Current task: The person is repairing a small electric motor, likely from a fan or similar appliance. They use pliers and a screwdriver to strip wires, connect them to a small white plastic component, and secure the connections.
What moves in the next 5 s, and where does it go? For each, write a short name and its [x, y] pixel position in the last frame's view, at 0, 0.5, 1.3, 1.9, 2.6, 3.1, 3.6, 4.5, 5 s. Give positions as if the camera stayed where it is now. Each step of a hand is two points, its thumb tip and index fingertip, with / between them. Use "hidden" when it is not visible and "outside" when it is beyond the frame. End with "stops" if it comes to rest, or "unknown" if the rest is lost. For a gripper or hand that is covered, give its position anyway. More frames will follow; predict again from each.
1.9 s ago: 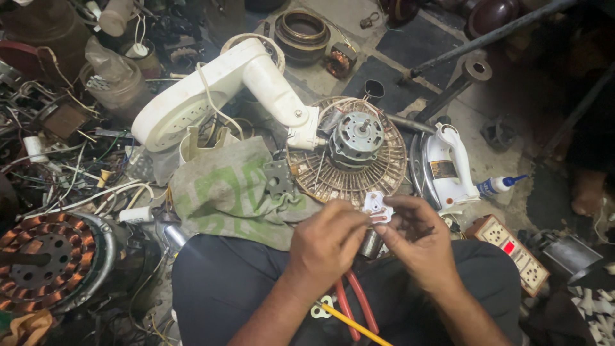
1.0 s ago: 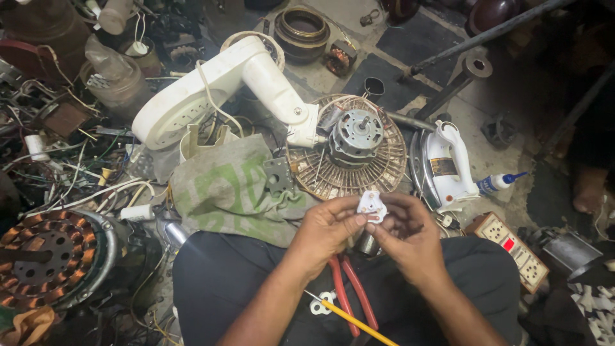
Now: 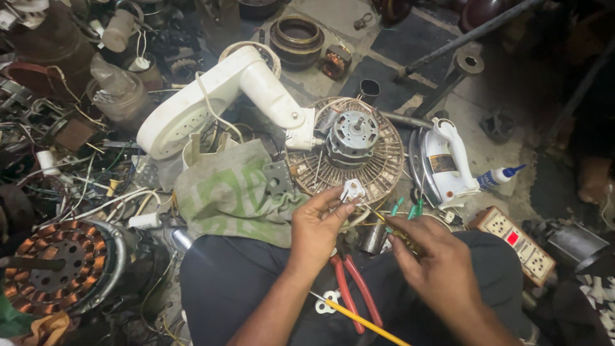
white plastic plug body: [353, 190] [355, 191] [360, 196] [361, 199] [359, 197] [359, 197] [368, 211] [386, 195] [374, 201]
small yellow-handled screwdriver: [398, 234] [399, 230] [390, 219] [391, 221] [388, 220] [409, 248] [391, 194] [419, 197] [409, 202]
left hand: [352, 207]/[349, 187] [353, 208]/[350, 190] [354, 211]/[353, 194] [356, 213]/[354, 197] [354, 212]/[353, 198] [354, 213]/[353, 198] [355, 215]/[355, 199] [367, 221]/[369, 215] [367, 221]/[364, 199]
right hand: [394, 239]/[394, 215] [393, 234]/[394, 212] [400, 229]/[394, 221] [402, 231]/[398, 229] [396, 227]/[391, 225] [398, 223]/[379, 233] [377, 204]/[372, 196] [399, 192]/[403, 185] [387, 198]/[393, 190]

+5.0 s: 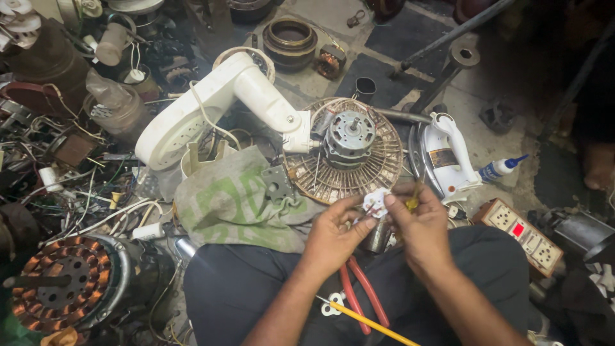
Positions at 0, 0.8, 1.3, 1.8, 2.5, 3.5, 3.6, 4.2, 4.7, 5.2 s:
white plastic plug body: [377, 203] [337, 187] [342, 189] [340, 191] [344, 190] [335, 187] [335, 187] [334, 188] [341, 191] [344, 192]
small yellow-handled screwdriver: [412, 202] [380, 224] [376, 220] [372, 215] [369, 212] [371, 211] [369, 211] [370, 214] [384, 221] [368, 204]
left hand: [370, 223]/[367, 200] [341, 200]/[334, 177] [341, 204]/[335, 185] [339, 205]/[334, 184] [341, 205]/[336, 184] [336, 202]/[330, 182] [337, 203]/[331, 183] [337, 203]/[330, 183] [339, 206]/[335, 185] [344, 207]/[337, 186]
right hand: [389, 199]/[396, 190] [374, 229]/[373, 207] [375, 225]/[370, 209] [379, 226]/[369, 204] [380, 216]/[373, 208] [377, 216]/[369, 205] [376, 216]/[369, 207] [378, 218]/[371, 209] [378, 226]/[373, 207] [359, 205]/[365, 202]

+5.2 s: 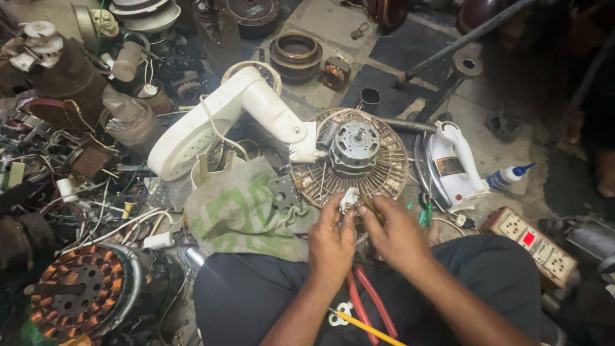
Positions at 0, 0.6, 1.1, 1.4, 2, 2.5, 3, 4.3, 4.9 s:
white plastic plug body: [349, 199] [351, 200] [352, 202] [353, 202] [391, 188] [388, 176] stops
off-white power cord: [362, 238] hidden hidden hidden [367, 239] [365, 234] [373, 219] [351, 246] [334, 236]
small yellow-handled screwdriver: [374, 210] [377, 210] [382, 211] [383, 212] [418, 181] [418, 177] hidden [555, 288] [362, 272]
left hand: [349, 214]/[342, 193] [350, 215]/[344, 194] [354, 215]/[346, 195] [354, 215]/[346, 195] [348, 217]/[347, 214] [324, 206]/[333, 208] [324, 217]/[334, 212] [303, 217]/[309, 214] [291, 205]/[298, 200]
right hand: [364, 212]/[371, 209] [360, 211]/[367, 208] [363, 212]/[368, 205] [364, 212]/[369, 201] [401, 182]/[403, 180] [405, 179]/[404, 172] [338, 250]/[336, 232] [534, 283]/[537, 268] [362, 286]/[358, 266]

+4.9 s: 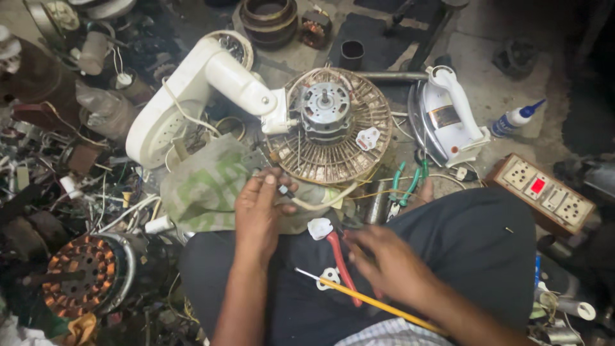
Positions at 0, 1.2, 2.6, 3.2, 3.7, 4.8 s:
off-white power cord: [319, 206] [317, 216] [304, 191] [362, 194] [351, 204] [345, 195]
small yellow-handled screwdriver: [352, 240] [363, 255] stops
red-handled pliers: [346, 261] [346, 261] [346, 261] [346, 261] [346, 261] [364, 253]
left hand: [270, 176]/[280, 171] [278, 177]/[282, 177] [243, 171]/[239, 171] [364, 210]/[361, 199] [324, 182]/[324, 183] [317, 174]/[316, 173]
right hand: [352, 255]/[349, 235] [396, 272]/[392, 261] unknown

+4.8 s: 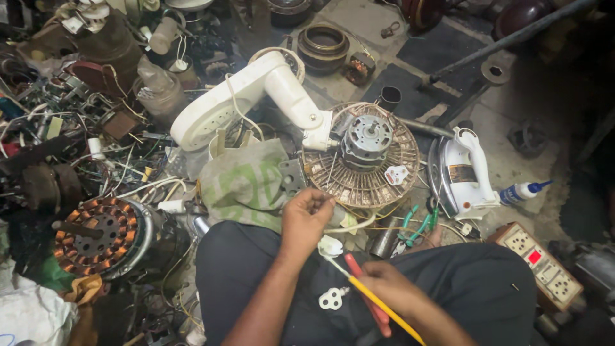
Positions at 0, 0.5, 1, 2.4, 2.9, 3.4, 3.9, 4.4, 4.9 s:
off-white power cord: [353, 228] [355, 227] [356, 226] [358, 222] [361, 219] [358, 221] [355, 224] [366, 219] [370, 219]
red-handled pliers: [365, 286] [374, 284] [410, 307] [399, 251] [412, 253] [412, 243] [405, 250] [400, 249] [402, 254]
left hand: [331, 203]/[330, 201] [326, 198]/[329, 192] [332, 199]/[333, 196] [373, 217]/[371, 208] [372, 218]/[375, 205] [372, 215]/[374, 214] [369, 218]/[373, 214] [367, 214]/[365, 213] [373, 221]/[366, 224]
right hand: [356, 283]/[359, 290] [383, 326]/[381, 289] outside/[414, 321] [392, 278]/[382, 252] [408, 278]/[407, 271] [410, 275]/[395, 240] [405, 280]/[399, 267] [393, 283]/[379, 248] [399, 283]/[397, 274]

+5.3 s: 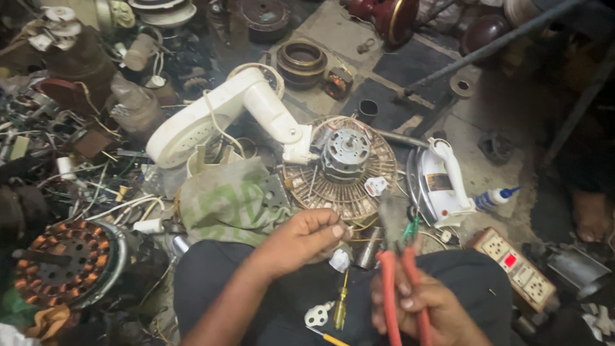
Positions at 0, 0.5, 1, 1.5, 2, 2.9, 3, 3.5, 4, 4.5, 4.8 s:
off-white power cord: [356, 226] [343, 234] [337, 231] [333, 233] [341, 229] [353, 232] [353, 228] [353, 231] stops
red-handled pliers: [398, 264] [384, 249] [382, 258] [385, 265] [384, 335] [363, 340] stops
left hand: [341, 231]/[347, 241] [342, 226]/[344, 223] [342, 233]/[341, 235] [344, 238]/[342, 244] [324, 215]/[323, 213] [341, 241]/[342, 231] stops
right hand: [408, 301]/[382, 270] [394, 288]/[381, 242] [392, 291]/[380, 258] [395, 307]/[377, 287] [395, 330]/[384, 323] [366, 233]/[364, 236] [365, 240]/[367, 225] [370, 222]/[363, 237] [357, 231]/[361, 226] [364, 237]/[359, 236] [358, 233]/[356, 233]

